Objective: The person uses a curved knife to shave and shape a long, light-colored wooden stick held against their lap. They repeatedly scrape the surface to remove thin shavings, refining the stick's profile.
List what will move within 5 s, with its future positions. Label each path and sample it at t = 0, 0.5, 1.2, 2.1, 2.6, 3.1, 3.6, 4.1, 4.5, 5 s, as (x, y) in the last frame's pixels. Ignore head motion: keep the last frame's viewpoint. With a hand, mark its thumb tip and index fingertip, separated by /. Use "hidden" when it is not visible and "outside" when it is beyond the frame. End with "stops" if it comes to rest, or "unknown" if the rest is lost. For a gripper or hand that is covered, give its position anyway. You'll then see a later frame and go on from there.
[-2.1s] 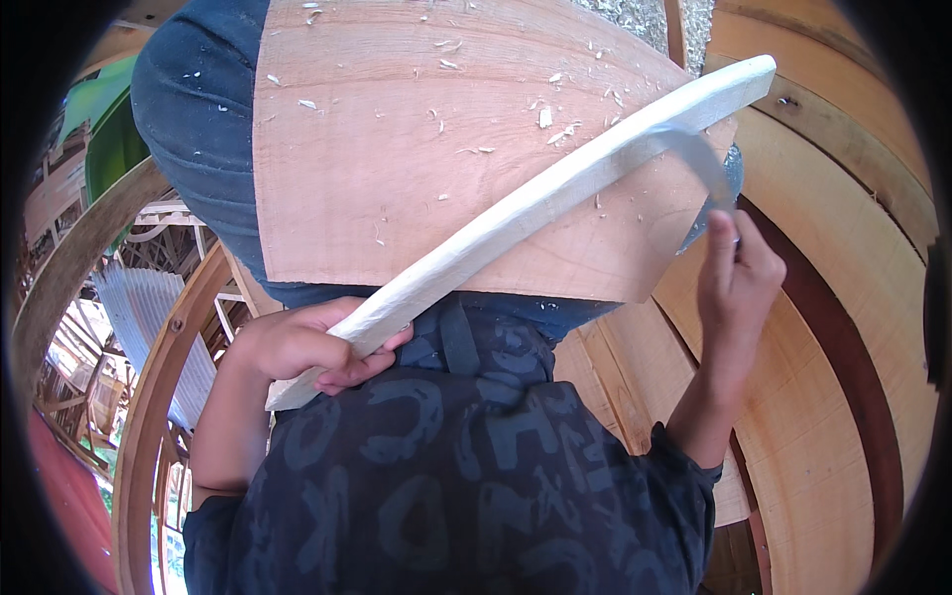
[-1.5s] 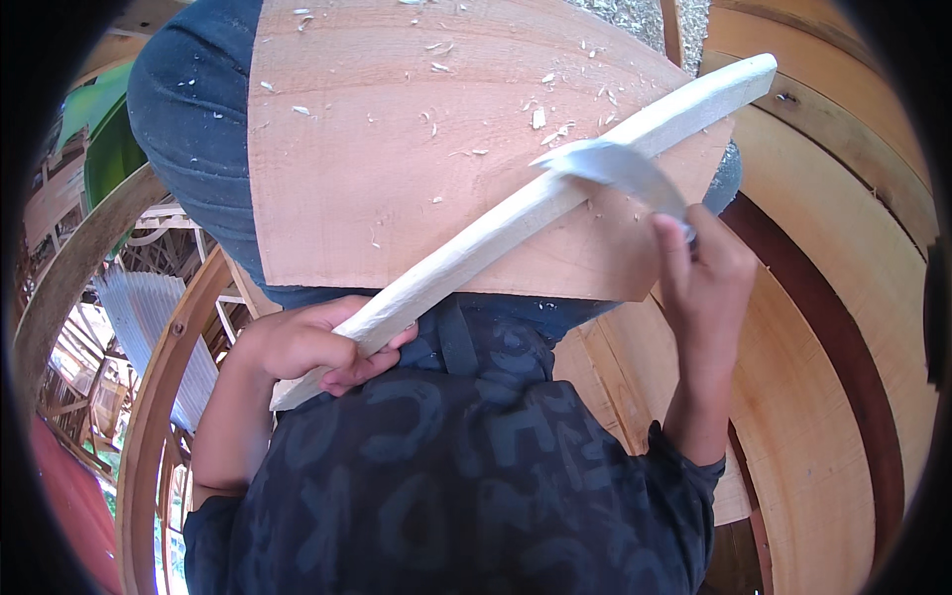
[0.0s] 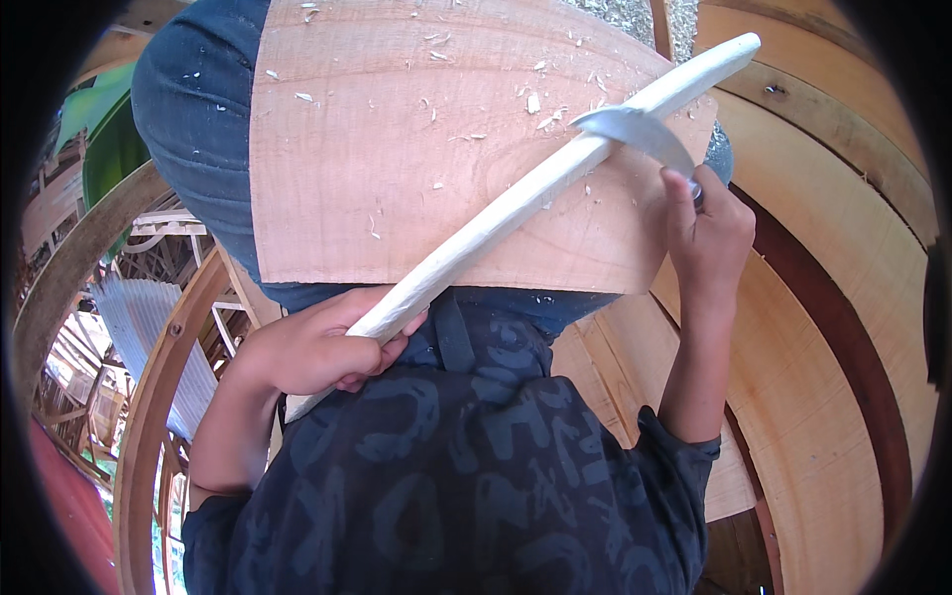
long pale wooden stick: (521, 201) (519, 201) (511, 203) (520, 197) (531, 195) (522, 151) (514, 134) (514, 117) (521, 114) (571, 80)
curved metal knife: (652, 137) (634, 151) (620, 152) (620, 134) (677, 124) (688, 97) (630, 110) (763, 98) (656, 116) (534, 186)
left hand: (375, 370)/(405, 339) (375, 369)/(402, 336) (354, 378)/(382, 342) (365, 380)/(396, 336) (361, 377)/(392, 342) (355, 368)/(376, 330) (345, 353)/(364, 319) (341, 359)/(358, 323) (324, 311)/(297, 271) (402, 261)/(359, 187)
right hand: (685, 160)/(705, 197) (632, 184)/(679, 212) (632, 183)/(678, 213) (670, 156)/(697, 192) (719, 152)/(727, 194) (666, 144)/(692, 180) (663, 136)/(678, 178) (732, 114)/(717, 156) (648, 168)/(641, 178) (563, 238)/(579, 228)

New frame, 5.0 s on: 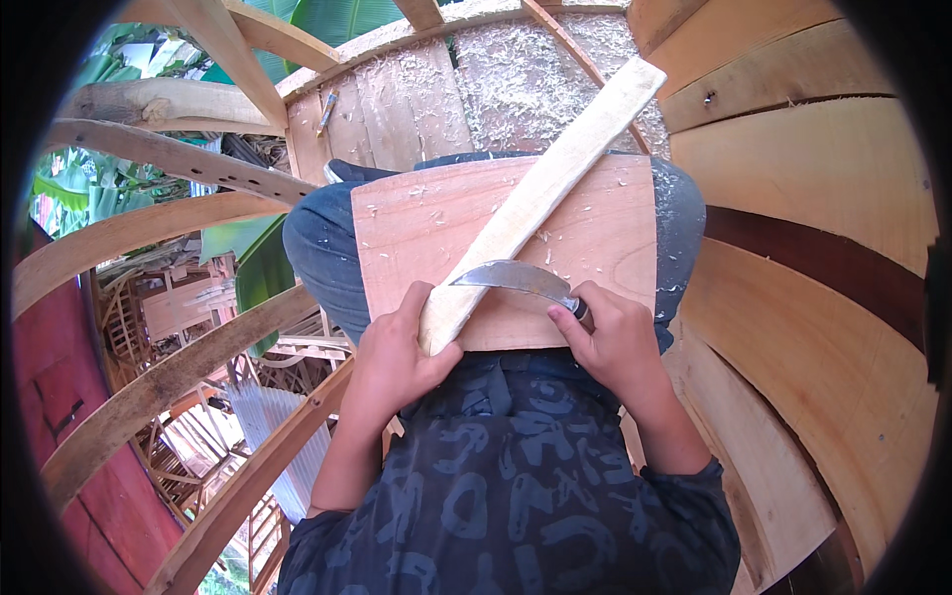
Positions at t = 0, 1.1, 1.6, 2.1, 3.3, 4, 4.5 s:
long pale wooden stick: (535, 198) (519, 228) (528, 235) (525, 243) (525, 241) (520, 248) (522, 250)
curved metal knife: (530, 278) (632, 201) (557, 267) (566, 260) (578, 244) (572, 246) (564, 249)
left hand: (457, 342)/(427, 300) (457, 356)/(435, 331) (468, 356)/(443, 334) (460, 366)/(439, 338) (460, 366)/(441, 340) (457, 375)/(440, 355) (457, 379)/(441, 357)
right hand: (558, 307)/(576, 299) (648, 254)/(663, 258) (595, 279)/(614, 280) (599, 282)/(620, 285) (606, 267)/(631, 269) (611, 257)/(635, 268) (590, 274)/(616, 277)

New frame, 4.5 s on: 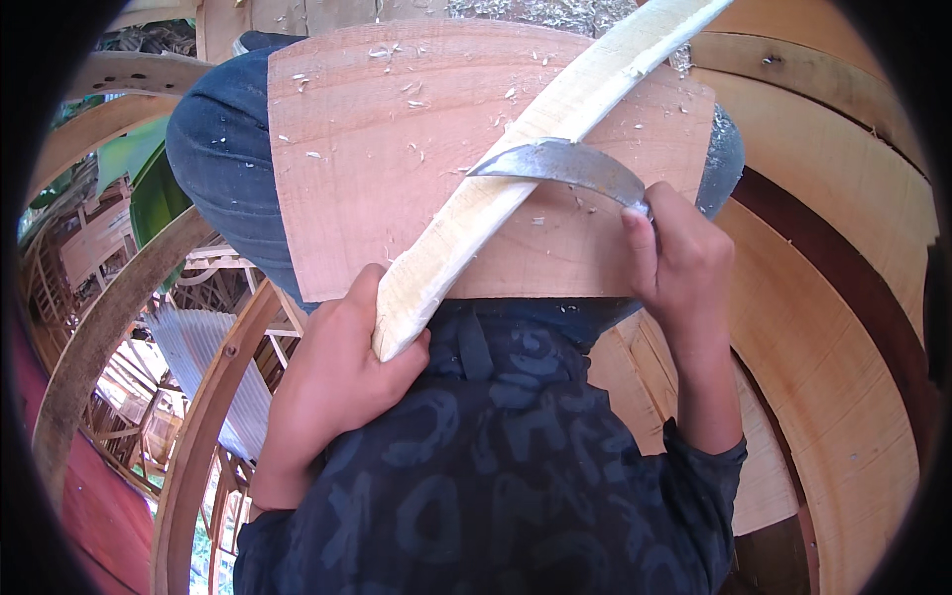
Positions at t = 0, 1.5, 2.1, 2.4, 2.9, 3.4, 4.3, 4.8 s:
long pale wooden stick: (521, 156) (524, 171) (521, 182) (517, 186) (502, 198) (518, 204) stops
curved metal knife: (583, 167) (731, 94) (752, 100) (557, 199) (586, 174) (564, 183) (713, 72) (641, 126)
left hand: (421, 333)/(395, 297) (415, 360)/(400, 318) (417, 377)/(414, 332) (420, 375)/(418, 328) (423, 381)/(399, 359) (414, 383)/(398, 371) (415, 389)/(424, 333) (411, 384)/(421, 329)
right hand: (617, 209)/(644, 219) (730, 157)/(733, 180) (745, 159)/(745, 183) (602, 238)/(626, 245) (636, 213)/(659, 231) (637, 208)/(654, 221) (726, 146)/(734, 169) (672, 173)/(697, 198)

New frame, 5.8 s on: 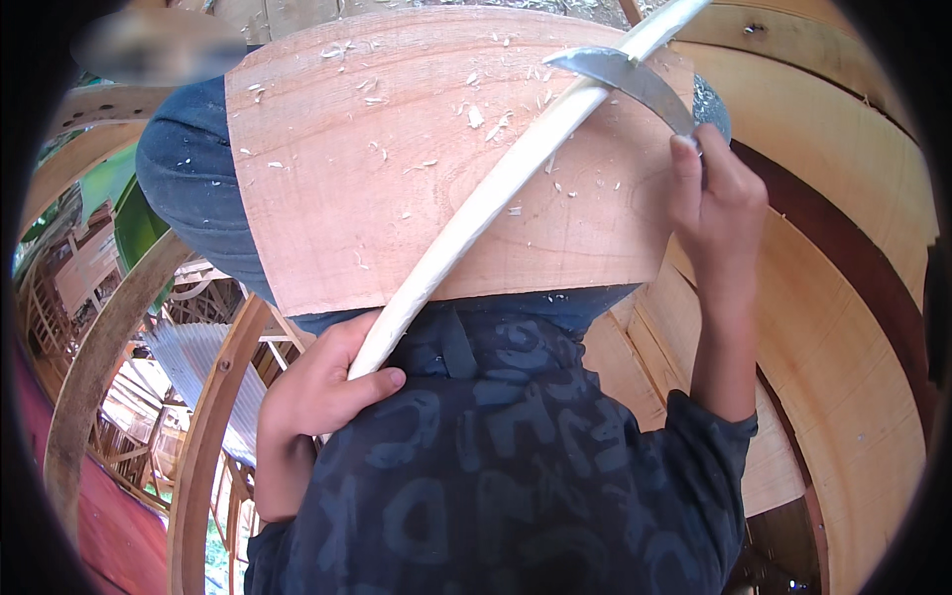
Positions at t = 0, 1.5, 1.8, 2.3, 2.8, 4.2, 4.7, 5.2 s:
curved metal knife: (643, 83) (619, 65) (582, 120) (646, 83) (545, 158) (542, 223) (560, 171) (568, 149)
left hand: (397, 384)/(408, 333) (378, 380)/(362, 361) (381, 382)/(374, 347) (381, 379)/(380, 327) (381, 375)/(379, 326) (389, 379)/(366, 345) (396, 374)/(380, 336) (401, 392)/(406, 344)
right hand: (653, 154)/(674, 177) (676, 123)/(693, 143) (643, 150)/(672, 179) (668, 140)/(688, 167) (627, 170)/(648, 179) (588, 236)/(623, 247) (604, 215)/(632, 226) (624, 199)/(644, 209)

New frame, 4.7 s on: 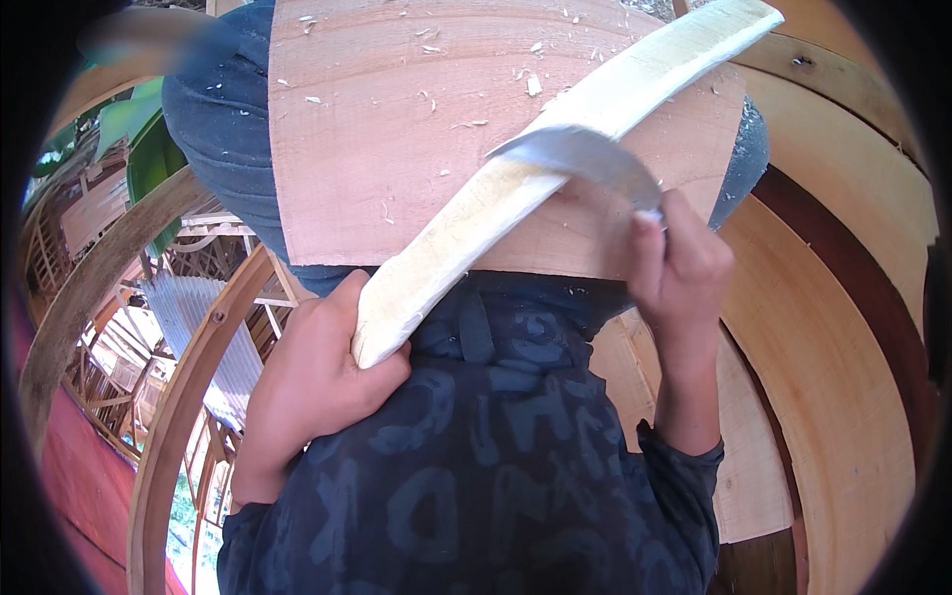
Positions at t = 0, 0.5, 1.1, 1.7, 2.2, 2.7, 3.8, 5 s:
long pale wooden stick: (543, 156) (541, 169) (522, 166) (511, 165) (501, 170) (503, 161) (509, 145) (507, 119)
curved metal knife: (598, 158) (608, 137) (710, 69) (751, 59) (560, 133) (555, 136) (717, 80) (561, 114)
left hand: (401, 344)/(388, 303) (404, 365)/(414, 315) (395, 355)/(379, 340) (377, 343)/(368, 329) (363, 332)/(362, 324) (349, 308)/(362, 316) (342, 358)/(333, 342) (366, 314)/(357, 300)
right hand: (638, 207)/(662, 223) (659, 195)/(676, 209) (721, 139)/(726, 159) (745, 116)/(746, 146) (614, 164)/(654, 182) (614, 172)/(652, 192) (707, 126)/(707, 148) (615, 135)/(655, 163)

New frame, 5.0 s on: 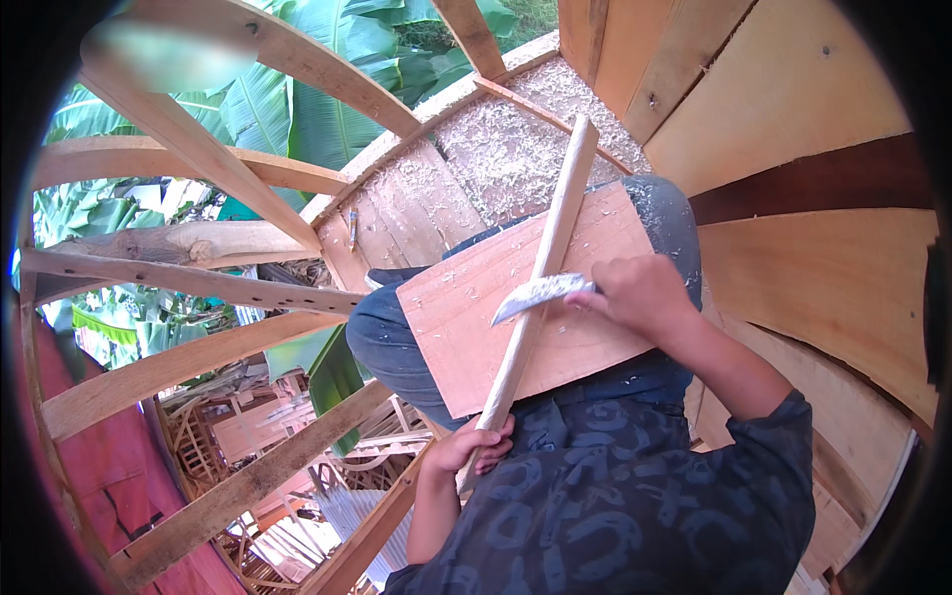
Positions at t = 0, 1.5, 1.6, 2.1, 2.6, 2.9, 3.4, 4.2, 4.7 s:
long pale wooden stick: (535, 305) (552, 236) (552, 240) (553, 245) (552, 247) (550, 247) (547, 238) (542, 245) (537, 251)
curved metal knife: (550, 289) (600, 230) (604, 231) (611, 208) (651, 144) (594, 230) (604, 169) (593, 204) (646, 132)
left hand: (499, 438)/(496, 437) (520, 377)/(496, 354) (522, 381)/(495, 359) (513, 385)/(498, 354) (507, 388)/(503, 348) (510, 384)/(502, 347) (511, 379)/(502, 343) (508, 378)/(503, 340) (498, 386)/(495, 349)
right hand: (579, 281)/(621, 273) (638, 244)/(654, 247) (643, 241)/(660, 242) (645, 221)/(664, 222) (679, 180)/(694, 185) (638, 238)/(655, 238) (652, 184)/(669, 187) (636, 212)/(650, 210) (686, 162)/(698, 168)

